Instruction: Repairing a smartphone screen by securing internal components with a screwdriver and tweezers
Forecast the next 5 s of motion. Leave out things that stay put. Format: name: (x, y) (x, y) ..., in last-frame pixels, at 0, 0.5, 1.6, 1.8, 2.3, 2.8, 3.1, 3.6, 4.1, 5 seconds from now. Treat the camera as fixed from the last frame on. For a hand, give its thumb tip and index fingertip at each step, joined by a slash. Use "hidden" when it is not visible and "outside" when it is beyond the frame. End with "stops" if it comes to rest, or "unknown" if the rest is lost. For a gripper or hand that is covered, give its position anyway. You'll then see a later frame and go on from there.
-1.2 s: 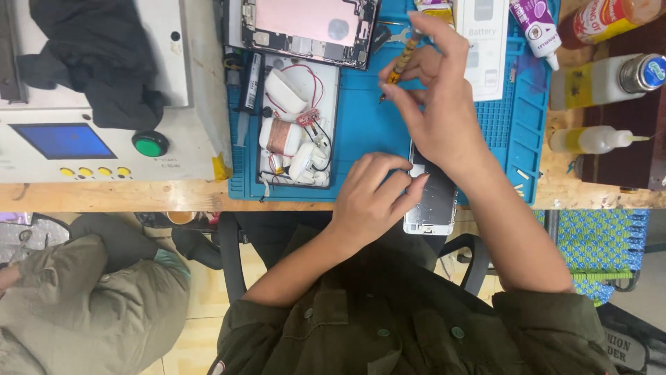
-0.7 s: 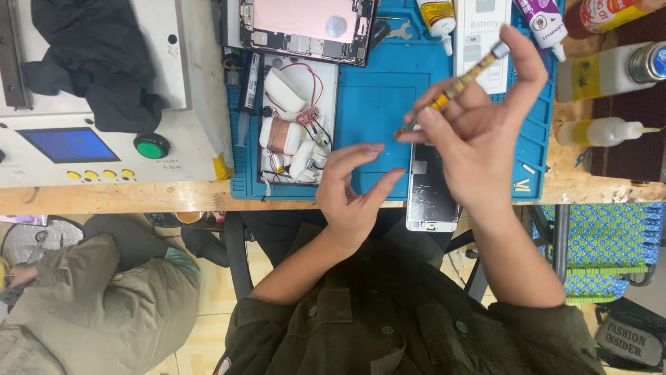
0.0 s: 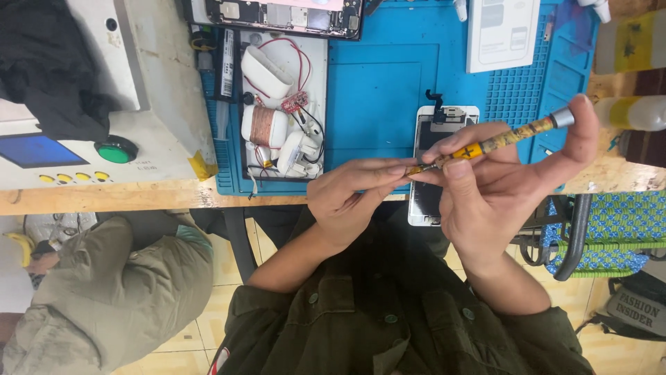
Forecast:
yellow precision screwdriver with silver cap: (494, 143) (499, 164) (512, 73) (504, 70) (493, 73) (482, 81) stops
left hand: (405, 185)/(397, 175) (404, 175)/(398, 165) (472, 185)/(453, 113) (472, 181)/(452, 111) (472, 178)/(451, 111) (473, 184)/(449, 108) (473, 188)/(449, 107) (453, 156)/(448, 111) stops
right hand: (454, 150)/(572, 110) (450, 156)/(579, 159) (483, 83)/(553, 60) (477, 80)/(542, 52) (468, 87)/(527, 55) (477, 107)/(521, 76) (475, 112)/(517, 84) (488, 110)/(521, 86) (484, 105)/(521, 86) (469, 89)/(521, 74)

